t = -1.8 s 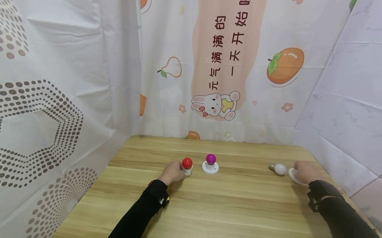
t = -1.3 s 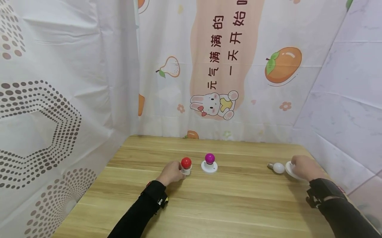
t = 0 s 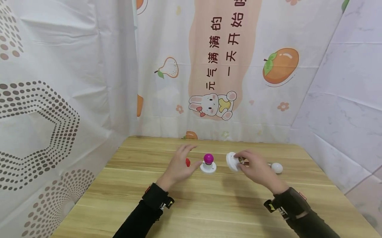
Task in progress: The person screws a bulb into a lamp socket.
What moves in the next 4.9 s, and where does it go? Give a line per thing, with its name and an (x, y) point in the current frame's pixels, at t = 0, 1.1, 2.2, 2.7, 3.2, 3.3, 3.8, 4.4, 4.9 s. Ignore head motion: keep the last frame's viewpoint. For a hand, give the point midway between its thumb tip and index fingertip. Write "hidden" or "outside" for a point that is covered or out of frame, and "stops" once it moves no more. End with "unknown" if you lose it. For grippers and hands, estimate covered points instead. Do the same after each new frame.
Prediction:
white lamp socket: (234, 162) (215, 165) stops
white light bulb: (276, 168) (276, 168) (276, 168) (276, 168) (276, 168) (276, 168) (275, 167) (274, 167) (267, 163)
left hand: (203, 155) (219, 168) stops
right hand: (241, 163) (221, 165) (222, 166) (244, 146) (268, 140) (272, 143) (282, 165) (281, 170) (271, 163)

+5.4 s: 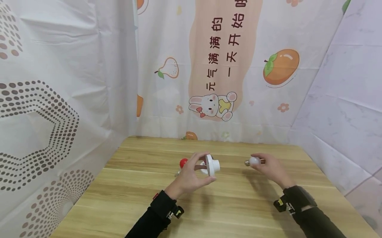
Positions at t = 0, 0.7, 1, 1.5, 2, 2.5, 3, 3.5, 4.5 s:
white light bulb: (253, 161) (234, 158) (233, 158) (229, 158) (227, 160) (227, 161) (227, 162) (228, 163) (229, 165)
right hand: (256, 160) (237, 158) (236, 158) (233, 159) (231, 161) stops

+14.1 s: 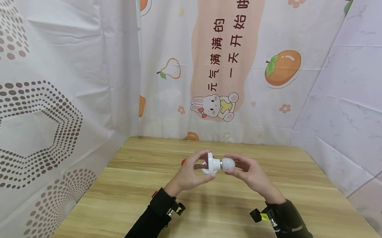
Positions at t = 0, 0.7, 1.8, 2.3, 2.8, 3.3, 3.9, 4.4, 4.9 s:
white lamp socket: (213, 163) (213, 165) (215, 166) (213, 166) (211, 162) (210, 162) (215, 165) (225, 173) (231, 178)
white light bulb: (228, 165) (228, 166) (229, 168) (228, 166) (225, 162) (224, 157) (226, 158) (232, 164) (234, 170)
left hand: (217, 164) (218, 165) (219, 168) (218, 166) (215, 163) (213, 163) (219, 167) (228, 175) (234, 182)
right hand: (230, 165) (230, 164) (230, 166) (229, 164) (227, 165) (219, 172) (223, 172) (232, 180) (238, 185)

